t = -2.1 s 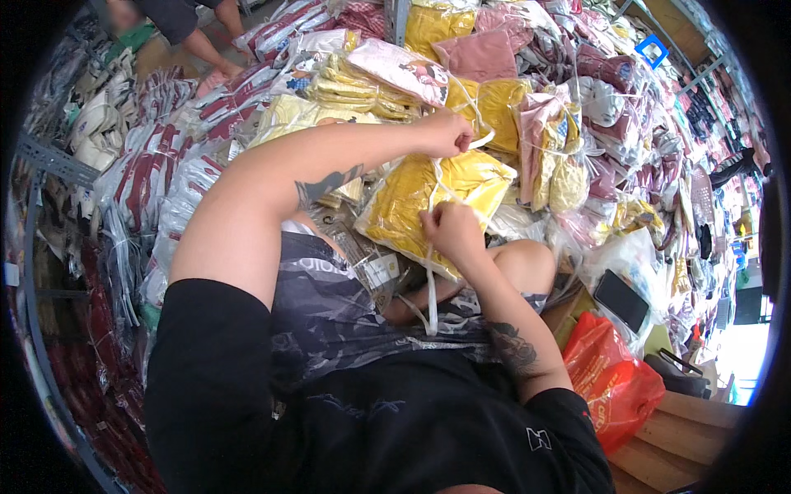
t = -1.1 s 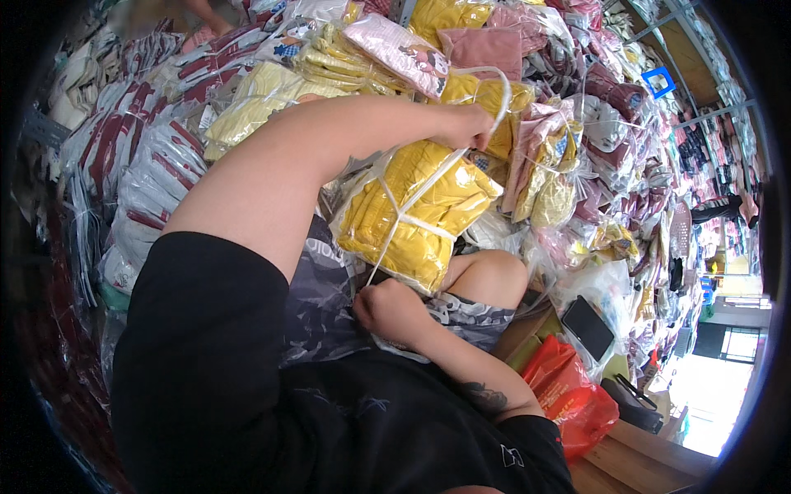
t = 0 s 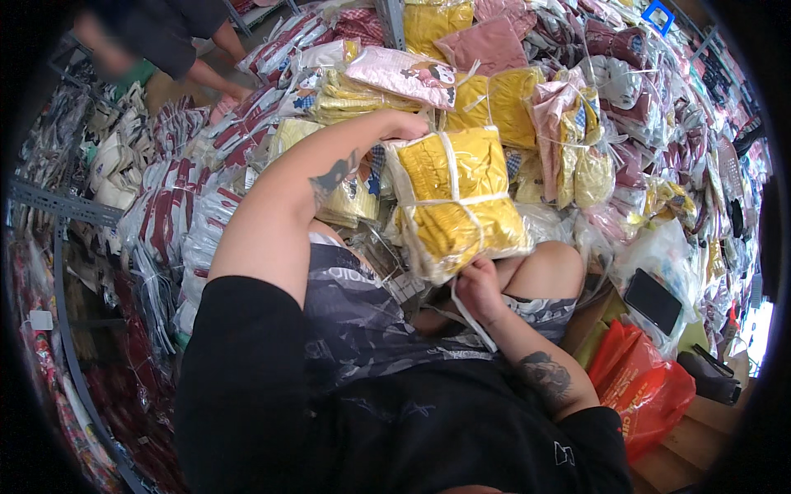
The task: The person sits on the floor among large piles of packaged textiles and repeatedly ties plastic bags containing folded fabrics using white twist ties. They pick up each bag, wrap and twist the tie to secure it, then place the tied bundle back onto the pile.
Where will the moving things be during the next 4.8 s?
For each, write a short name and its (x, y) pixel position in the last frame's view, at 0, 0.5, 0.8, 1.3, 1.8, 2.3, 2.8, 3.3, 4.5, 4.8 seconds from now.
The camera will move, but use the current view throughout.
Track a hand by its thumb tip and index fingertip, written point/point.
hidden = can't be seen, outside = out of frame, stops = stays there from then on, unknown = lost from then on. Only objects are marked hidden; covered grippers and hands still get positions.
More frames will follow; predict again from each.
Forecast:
bundle of bagged yellow and cream clothes: (457, 201) (492, 154) (478, 228) (462, 221) (473, 217) (471, 219) (477, 210) (469, 210) (482, 195) (481, 202)
white plastic tie strap: (455, 200) (497, 145) (545, 249) (499, 269) (494, 274) (491, 282) (449, 159) (400, 107) (397, 125) (432, 176)
left hand: (428, 139)/(422, 145) (400, 93)/(406, 111) (429, 132)/(419, 162) (450, 187)/(434, 160) (463, 151)/(450, 149) (462, 177)/(454, 168) (429, 173)/(414, 169) (374, 165)/(374, 155) (415, 183)/(405, 184) (432, 173)/(439, 189)
right hand: (457, 264)/(450, 256) (599, 188)/(575, 174) (567, 200)/(556, 204) (513, 185)/(528, 186) (520, 185)/(538, 191) (508, 183)/(529, 190) (549, 175)/(555, 189) (510, 181)/(533, 182) (556, 167)/(552, 168) (551, 165)/(543, 164)

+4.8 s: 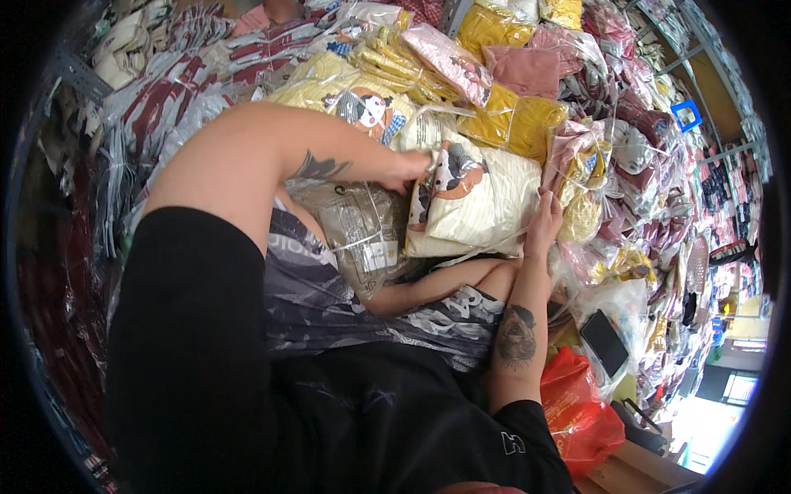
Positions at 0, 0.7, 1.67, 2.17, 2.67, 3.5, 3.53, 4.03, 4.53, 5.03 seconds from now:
bundle of bagged yellow and cream clothes: (472, 201) (468, 216) (453, 210) (470, 209) (475, 213) (471, 213) (470, 212) (461, 215) (460, 216) (469, 220)
white plastic tie strap: (435, 161) (515, 244) (479, 256) (553, 206) (458, 175) (446, 231) (445, 230) (484, 177) (489, 182) (500, 212)
left hand: (437, 158)/(436, 176) (398, 199)/(394, 206) (386, 277)/(381, 285) (395, 146)/(380, 137) (414, 218)/(452, 184) (426, 226)/(433, 228) (423, 226)/(429, 228) (458, 164)/(451, 157) (456, 170)/(443, 158) (409, 203)/(406, 198)
right hand: (549, 192)/(541, 189) (559, 203)/(552, 198) (541, 193)/(529, 193) (573, 211)/(574, 198) (544, 194)/(566, 189) (502, 193)/(521, 185) (502, 192)/(522, 184) (475, 190)/(490, 186) (493, 189)/(502, 191) (540, 189)/(546, 182)

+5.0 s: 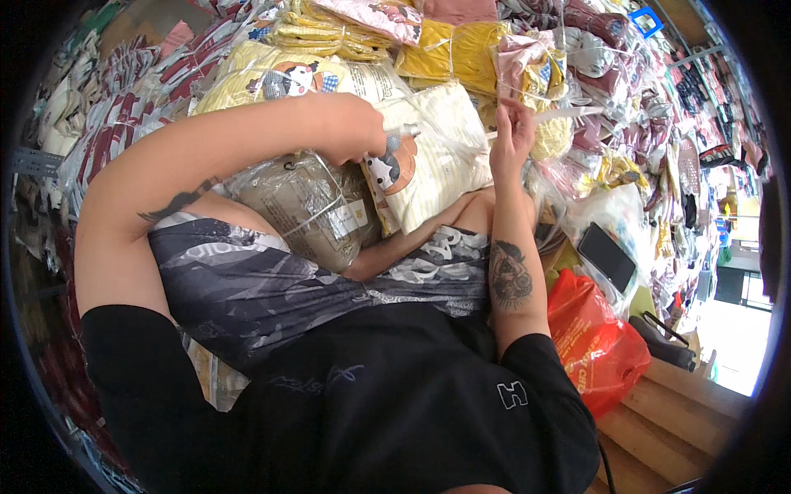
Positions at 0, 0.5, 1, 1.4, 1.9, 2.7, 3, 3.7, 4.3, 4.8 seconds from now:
bundle of bagged yellow and cream clothes: (426, 158) (403, 190) (400, 174) (411, 182) (412, 174) (409, 159) (406, 163) (403, 156) (404, 159) (401, 165)
white plastic tie strap: (457, 142) (462, 124) (425, 158) (471, 140) (479, 127) (409, 156) (415, 158) (396, 159) (403, 162) (424, 139)
left hand: (359, 157)/(354, 153) (405, 172)/(405, 171) (453, 125)/(496, 103) (453, 161)/(447, 147) (467, 139)/(468, 129) (416, 108)/(408, 96) (435, 130)/(431, 114) (400, 94)/(366, 88) (440, 107)/(412, 117) (435, 97)/(434, 110)
right hand: (497, 111)/(501, 102) (417, 141)/(421, 109) (439, 145)/(437, 133) (464, 145)/(477, 137) (477, 133)/(479, 133) (469, 187)/(458, 172) (453, 159)/(454, 167) (447, 170)/(456, 169) (446, 164)/(443, 167) (439, 133)/(438, 125)

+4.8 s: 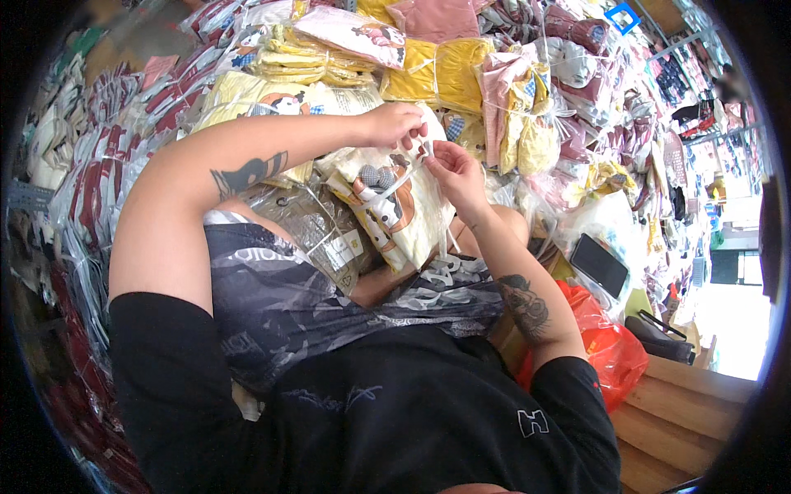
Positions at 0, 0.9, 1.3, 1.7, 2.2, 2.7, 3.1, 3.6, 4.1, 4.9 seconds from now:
white plastic tie strap: (414, 164) (408, 173) (404, 168) (413, 157) (410, 153) (415, 149) (417, 147) (413, 151) (413, 157) (413, 165)
left hand: (423, 121)/(422, 134) (388, 137)/(385, 100) (395, 152)/(388, 142) (404, 143)/(386, 137) (417, 125)/(407, 134) (419, 142)/(421, 134) (411, 147)/(408, 125) (408, 145)/(420, 137) (405, 151)/(411, 145) (403, 159)/(405, 148)
right hand: (429, 157)/(427, 148) (432, 152)/(432, 145) (446, 139)/(434, 143) (433, 144)/(439, 134) (423, 145)/(425, 141) (415, 146)/(416, 136) (429, 143)/(424, 138) (425, 162)/(421, 147) (414, 160)/(424, 155) (418, 172)/(442, 189)

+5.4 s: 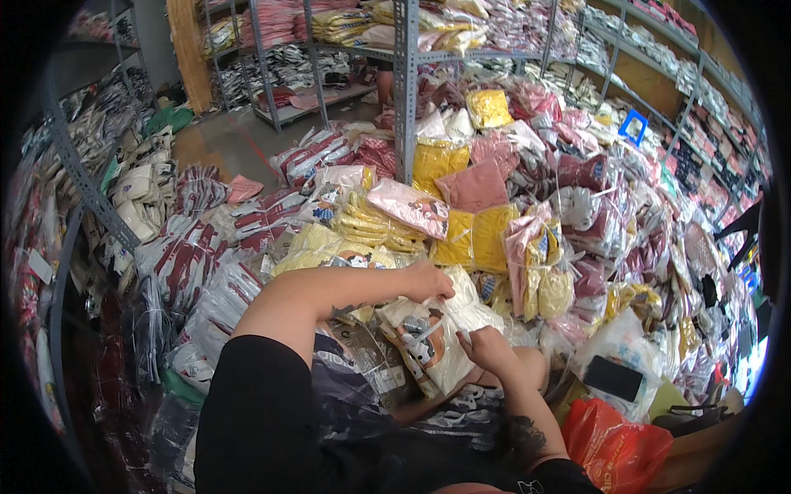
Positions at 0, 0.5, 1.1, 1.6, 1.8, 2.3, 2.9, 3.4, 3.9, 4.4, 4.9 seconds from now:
white plastic tie strap: (445, 317) (457, 320) (487, 316) (489, 319) (490, 320) (493, 323) (483, 319) (485, 316) stops
left hand: (435, 302)/(438, 300) (461, 215)/(458, 183) (342, 413)/(344, 331) (291, 405)/(243, 335) (318, 375)/(290, 296) (338, 348)/(323, 239) (381, 149)/(359, 83) (370, 290)/(377, 272) (367, 295)/(372, 277) stops
right hand: (457, 337)/(467, 341) (465, 331)/(479, 320) (466, 329)/(475, 314) (476, 332)/(484, 323) (470, 329)/(478, 322) (473, 326)/(480, 320) (460, 327)/(472, 314) (457, 324)/(465, 309) stops

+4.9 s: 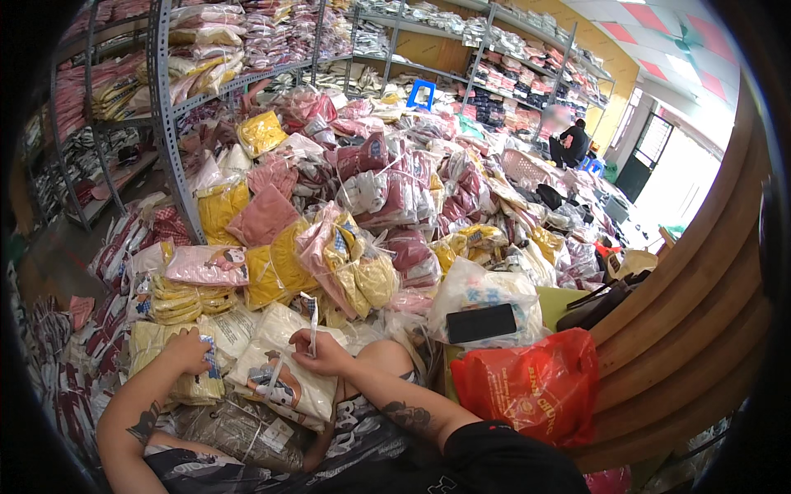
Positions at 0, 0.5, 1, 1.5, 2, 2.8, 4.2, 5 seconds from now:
white plastic tie strap: (313, 333) (311, 335) (311, 335) (312, 336) (324, 338) (290, 354) hidden (286, 352)
left hand: (210, 369)/(205, 351) (209, 369)/(204, 352) (208, 369)/(203, 353) (209, 369)/(204, 352) (236, 354)/(235, 341) (276, 365)/(275, 351) (280, 383)/(276, 351) (281, 381)/(276, 351)
right hand: (296, 356)/(293, 344) (295, 356)/(293, 344) (295, 356)/(292, 344) (295, 356)/(292, 344) (318, 326)/(313, 322) (298, 363)/(291, 341) unknown

